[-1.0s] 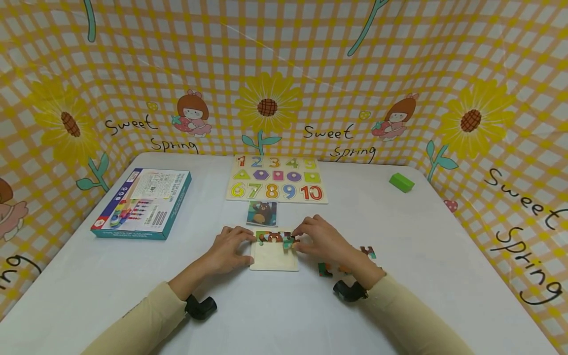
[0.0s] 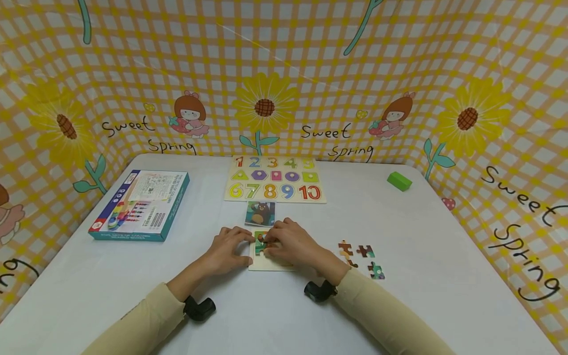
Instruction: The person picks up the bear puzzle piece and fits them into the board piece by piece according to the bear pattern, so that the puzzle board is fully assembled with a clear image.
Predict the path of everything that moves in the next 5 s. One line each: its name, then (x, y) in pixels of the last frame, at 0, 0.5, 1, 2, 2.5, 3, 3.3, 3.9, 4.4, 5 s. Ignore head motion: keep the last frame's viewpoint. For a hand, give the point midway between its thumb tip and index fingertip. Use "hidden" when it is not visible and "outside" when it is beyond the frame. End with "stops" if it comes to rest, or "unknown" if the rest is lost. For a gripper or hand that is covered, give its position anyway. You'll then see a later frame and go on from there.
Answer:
right hand: (282, 246) (279, 246) (280, 247) (279, 247) (279, 246) (279, 247) (278, 247) (279, 247) (286, 246) (332, 237)

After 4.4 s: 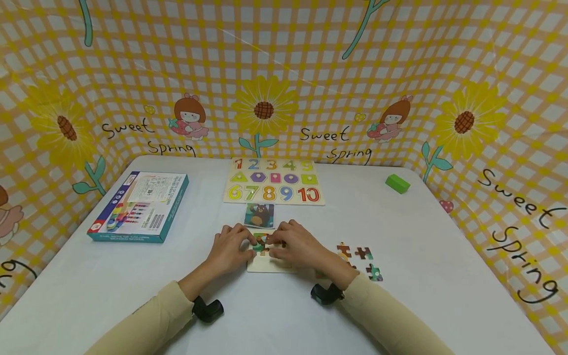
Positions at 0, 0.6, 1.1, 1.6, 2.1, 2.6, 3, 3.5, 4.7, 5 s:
brown bear chest puzzle piece: (343, 250) (343, 250) (343, 250) (344, 250) (344, 249) (341, 247) (315, 247) (289, 249) (273, 248) (272, 248)
right hand: (285, 247) (330, 239) (360, 244) (365, 250) (363, 251) (360, 247) (335, 247) (309, 250) (294, 247) (294, 247)

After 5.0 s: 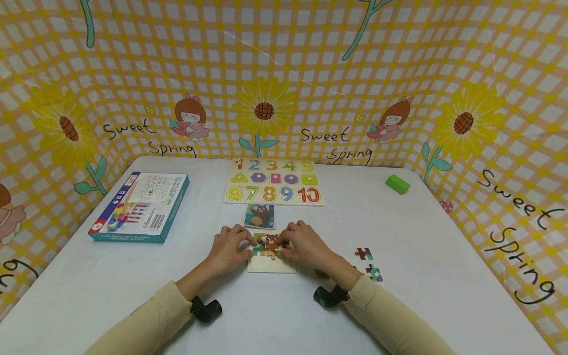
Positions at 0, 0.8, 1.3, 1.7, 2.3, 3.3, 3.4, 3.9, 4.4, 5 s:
left hand: (269, 248) (274, 247) (281, 248) stops
right hand: (294, 248) (292, 248) (292, 248) (291, 248) (295, 248) (364, 242) (370, 244) (385, 252) stops

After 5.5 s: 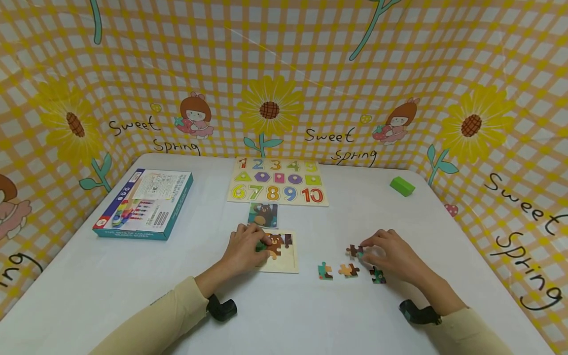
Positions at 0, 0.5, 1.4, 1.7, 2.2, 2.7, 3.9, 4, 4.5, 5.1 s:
dark brown and teal puzzle piece: (355, 250) (325, 250) (290, 250) stops
left hand: (284, 249) (284, 248) (285, 248) (285, 249) (285, 248) (294, 247) (288, 248) (283, 249) (272, 259) (270, 260)
right hand: (376, 251) (347, 250) (312, 250) (308, 250) (307, 250) (307, 250) (307, 251) (307, 251) (307, 250) (314, 248)

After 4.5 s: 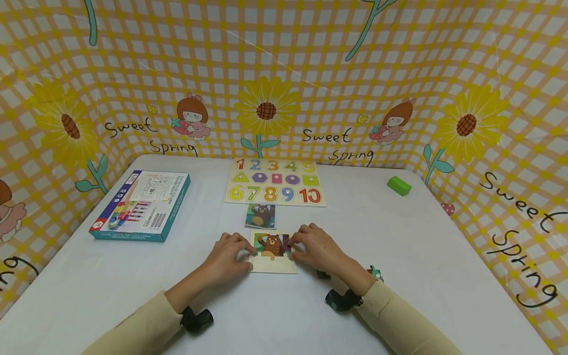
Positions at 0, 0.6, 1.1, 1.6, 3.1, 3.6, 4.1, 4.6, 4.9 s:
teal corner puzzle piece: (322, 274) (322, 274) (322, 274) (323, 271) (292, 260) (271, 260) (261, 260) stops
right hand: (305, 250) (312, 249) (335, 262) (343, 272) (313, 262) (293, 260) (283, 260) stops

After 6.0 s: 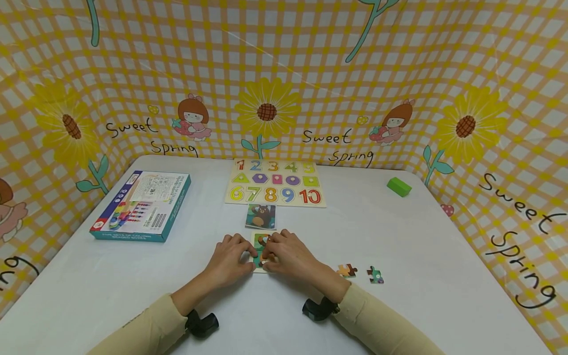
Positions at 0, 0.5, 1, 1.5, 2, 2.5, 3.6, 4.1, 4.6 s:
orange and brown puzzle piece: (347, 270) (347, 270) (347, 270) (346, 270) (346, 270) (346, 270) (323, 264) (293, 262) (273, 260)
right hand: (280, 261) (283, 259) (313, 253) (347, 262) (363, 270) (365, 269) (343, 264) (314, 262) (296, 260)

